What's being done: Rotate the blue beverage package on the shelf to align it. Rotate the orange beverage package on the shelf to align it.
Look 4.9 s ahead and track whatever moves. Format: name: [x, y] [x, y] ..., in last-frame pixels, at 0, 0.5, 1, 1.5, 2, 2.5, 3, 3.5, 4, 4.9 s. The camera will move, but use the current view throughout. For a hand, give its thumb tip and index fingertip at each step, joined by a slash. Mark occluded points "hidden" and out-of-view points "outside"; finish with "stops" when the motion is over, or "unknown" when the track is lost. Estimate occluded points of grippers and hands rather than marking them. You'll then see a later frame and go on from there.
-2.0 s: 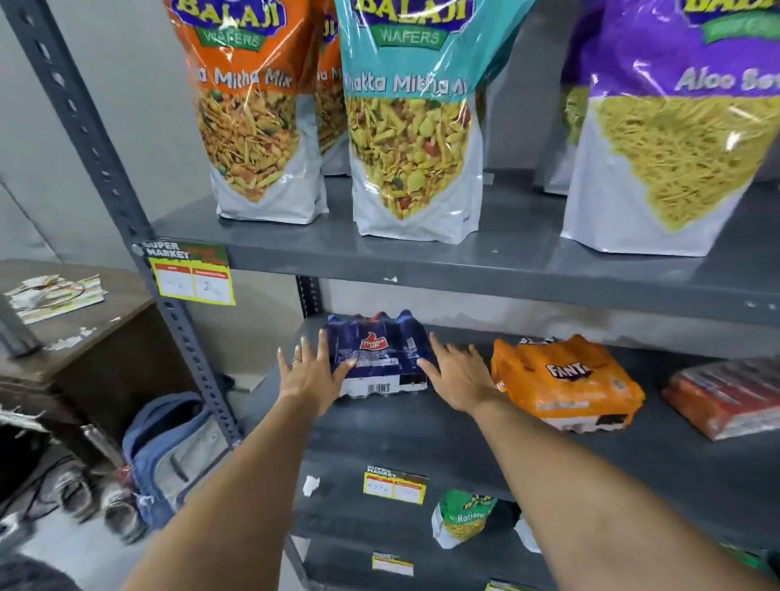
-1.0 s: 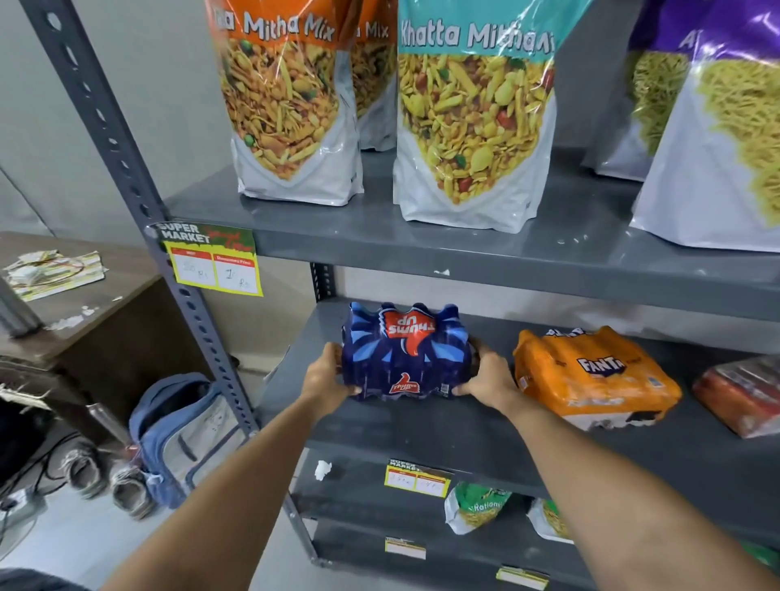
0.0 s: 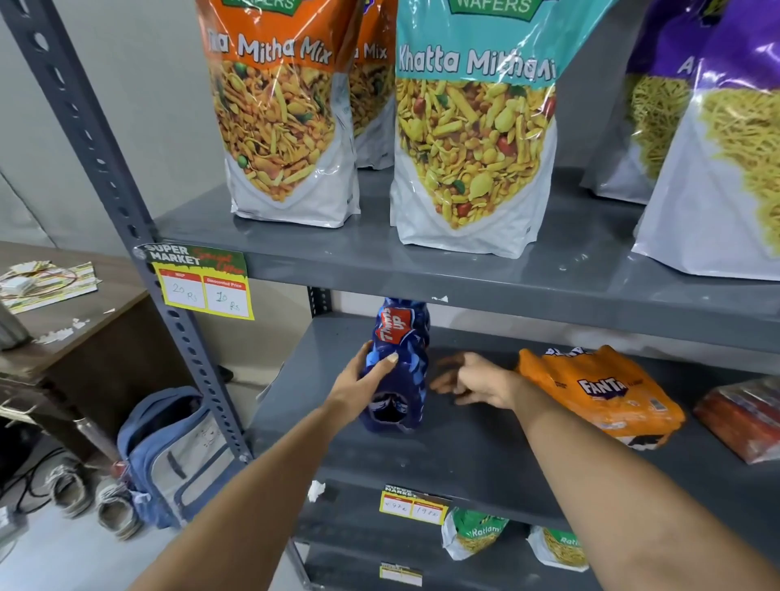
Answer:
blue Thums Up bottle pack: [399, 363] [384, 362] [376, 368] [368, 382] [316, 386] stops
orange Fanta bottle pack: [602, 394] [602, 394] [602, 394] [602, 394] [602, 394] [602, 406] [613, 401] [610, 401] [629, 404] [609, 428]
left hand: [397, 359]/[379, 346] [346, 327]/[345, 338] [322, 326]/[325, 327] [309, 345]/[308, 343] [466, 365]/[426, 364] [589, 397]/[545, 401] [595, 440]/[549, 411] [598, 409]/[549, 381] [607, 372]/[595, 371] [556, 356]/[533, 357]
right hand: [461, 388]/[438, 366] [434, 343]/[430, 318] [411, 370]/[424, 340] [406, 400]/[418, 366] [589, 399]/[578, 389] [646, 403]/[651, 393] [658, 456]/[668, 403] [697, 447]/[662, 399] [660, 431]/[649, 429] [659, 409]/[649, 387]

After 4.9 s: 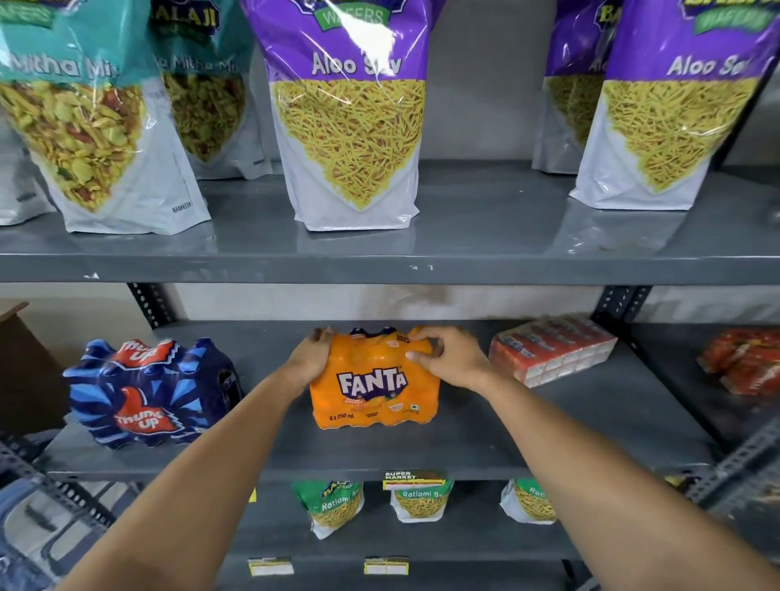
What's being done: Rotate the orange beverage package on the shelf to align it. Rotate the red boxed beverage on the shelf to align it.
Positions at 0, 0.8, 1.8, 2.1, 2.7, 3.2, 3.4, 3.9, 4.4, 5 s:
red Maaza juice box pack: [552, 349] [552, 349] [555, 350] [569, 367] [555, 376] [554, 387] [552, 381] [571, 392] [582, 404] [579, 402]
left hand: [331, 325]/[328, 331] [426, 337]/[398, 354] [548, 369]/[521, 349] [538, 379]/[528, 357] [584, 353]/[543, 349] [587, 361]/[580, 358] [573, 352]/[546, 368] [555, 374]/[545, 383] [559, 383]/[564, 396] [553, 368]/[535, 378]
right hand: [406, 354]/[408, 339] [487, 358]/[499, 333] [602, 354]/[611, 350] [629, 390]/[627, 356] [661, 407]/[629, 401] [593, 340]/[602, 322] [597, 346]/[606, 330] [629, 367]/[648, 359] [649, 382]/[674, 378] [645, 384]/[660, 371]

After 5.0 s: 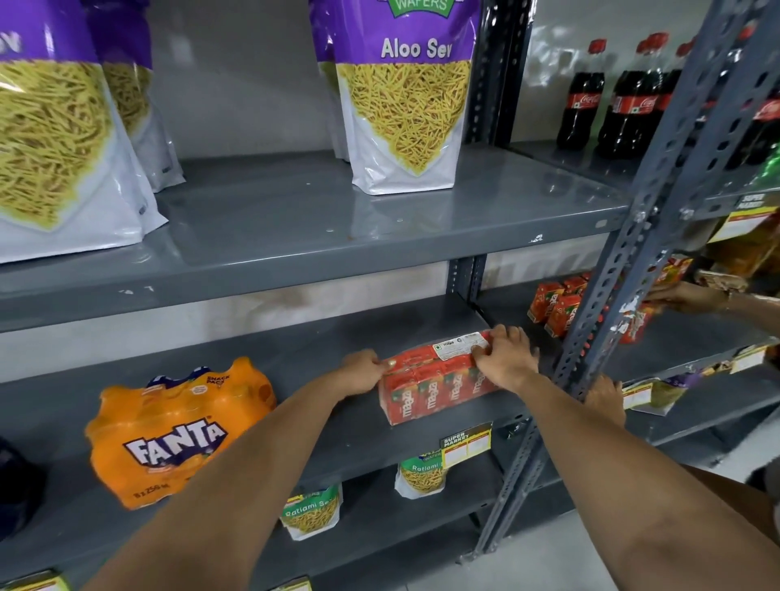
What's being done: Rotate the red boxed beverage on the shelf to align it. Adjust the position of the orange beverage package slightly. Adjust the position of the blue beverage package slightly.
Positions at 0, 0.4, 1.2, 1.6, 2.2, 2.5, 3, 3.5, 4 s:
blue Thums Up bottle pack: [17, 487] [17, 487] [17, 487] [17, 487] [17, 487] outside outside [18, 476] [20, 474]
orange Fanta bottle pack: [178, 433] [178, 433] [238, 424] [254, 422] [234, 424] stops
red Maaza juice box pack: [439, 375] [456, 368] stops
left hand: [389, 355]/[379, 367] [174, 347]/[158, 358] [203, 372]/[183, 383] [225, 368]/[202, 373] outside outside outside outside outside
right hand: [474, 350]/[487, 334] [305, 375]/[319, 353] [280, 372]/[274, 360] [298, 369]/[293, 357] [175, 383]/[209, 371] outside outside [51, 441]/[68, 420] [55, 438]/[71, 418]

